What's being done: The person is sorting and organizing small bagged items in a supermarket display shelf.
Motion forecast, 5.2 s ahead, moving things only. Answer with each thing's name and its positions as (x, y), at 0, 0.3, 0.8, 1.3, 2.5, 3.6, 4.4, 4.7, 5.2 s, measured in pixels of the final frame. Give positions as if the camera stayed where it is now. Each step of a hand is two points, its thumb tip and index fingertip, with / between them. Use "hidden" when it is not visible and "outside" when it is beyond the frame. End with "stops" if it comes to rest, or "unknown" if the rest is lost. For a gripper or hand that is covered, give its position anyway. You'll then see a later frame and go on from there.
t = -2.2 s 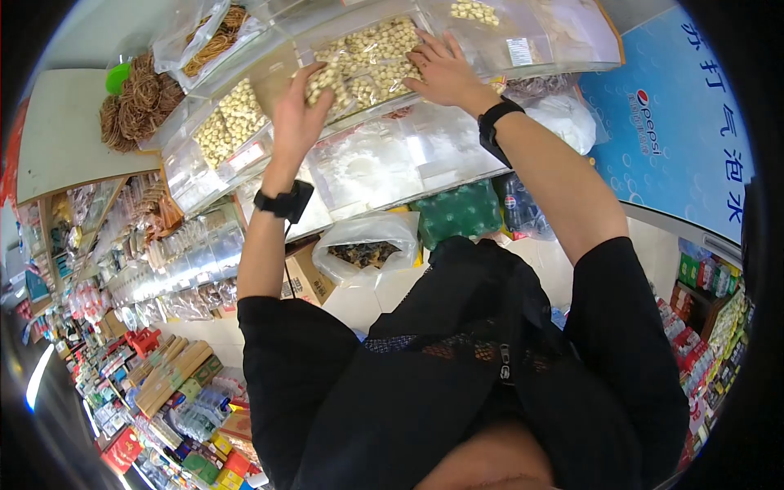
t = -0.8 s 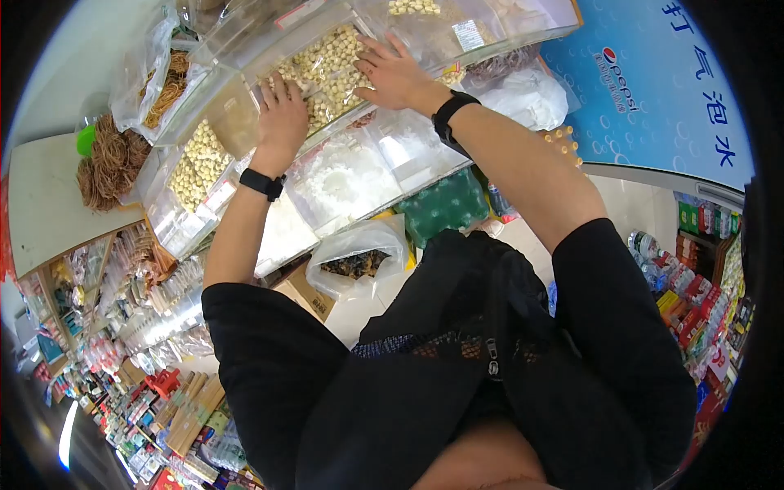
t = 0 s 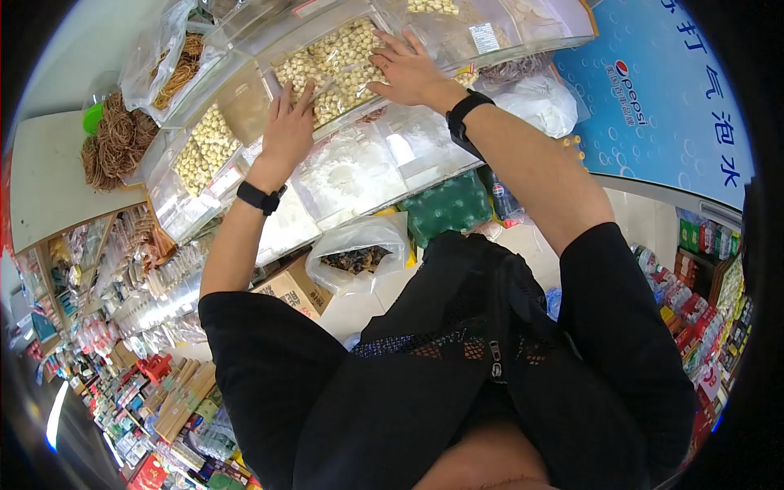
clear bag of lotus seeds: (216, 134) (216, 134) (216, 134) (216, 134) (345, 52) (331, 55) stops
left hand: (308, 119)/(309, 103) (313, 110)/(316, 90) (318, 92)/(316, 64) (294, 115)/(289, 77) (335, 61)/(335, 47) (340, 92)/(341, 64) outside outside outside

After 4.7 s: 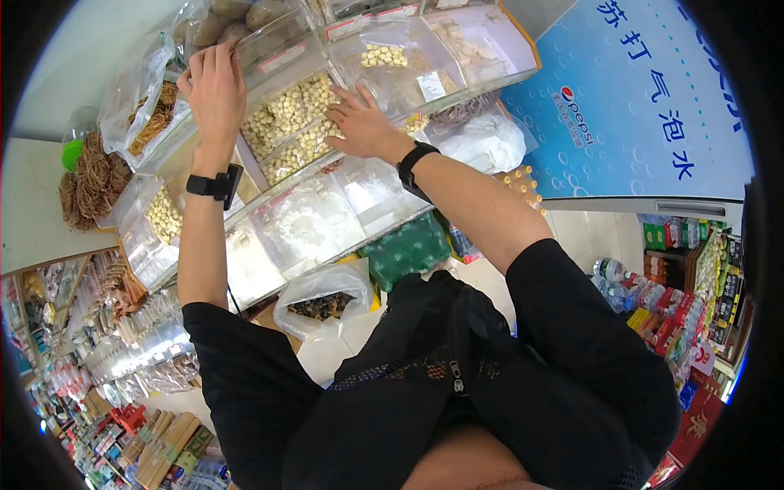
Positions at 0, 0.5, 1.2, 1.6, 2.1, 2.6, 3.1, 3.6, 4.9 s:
clear bag of lotus seeds: (163, 214) (163, 214) (163, 214) (166, 199) (320, 175) (374, 156) (382, 140) stops
small clear bag of lotus seeds: (383, 56) (383, 56) (383, 56) (383, 56) (383, 56) (383, 56) (383, 56) (383, 56) (372, 103)
left hand: (238, 52)/(234, 38) (237, 50)/(237, 36) (178, 167)/(156, 156) (175, 206)/(155, 198) (316, 206)/(325, 179) (349, 183)/(328, 160) (306, 94)/(309, 104) (328, 123)/(328, 101) (242, 155)/(238, 142)
right hand: (328, 137)/(331, 110) (329, 137)/(330, 109) (326, 135)/(328, 108) (328, 136)/(331, 111) (334, 126)/(333, 123) (399, 153)/(385, 168) (388, 153)/(372, 156) (416, 168)/(402, 176) (386, 98)/(385, 96)

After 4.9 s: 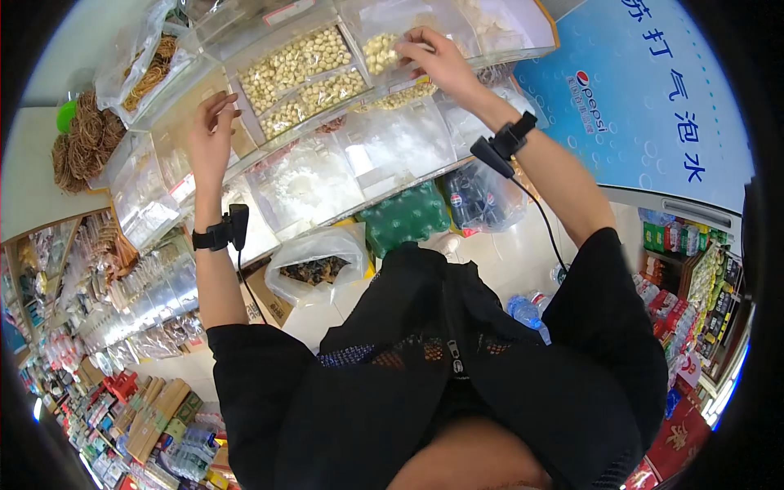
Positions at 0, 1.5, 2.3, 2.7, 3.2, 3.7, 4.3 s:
small clear bag of lotus seeds: (383, 53) (353, 105) (311, 108) (290, 104) (294, 101) (285, 113) (285, 113)
left hand: (238, 101)/(235, 89) (341, 111)/(335, 87) (276, 100)/(266, 97) (267, 95)/(262, 85) (297, 111)/(288, 90) (244, 29)/(218, 1) (236, 17)/outside
right hand: (398, 50)/(397, 48) (383, 104)/(375, 88) (396, 101)/(393, 99) (403, 113)/(400, 114) (424, 119)/(419, 121) (380, 43)/(370, 28) (440, 84)/(428, 80)

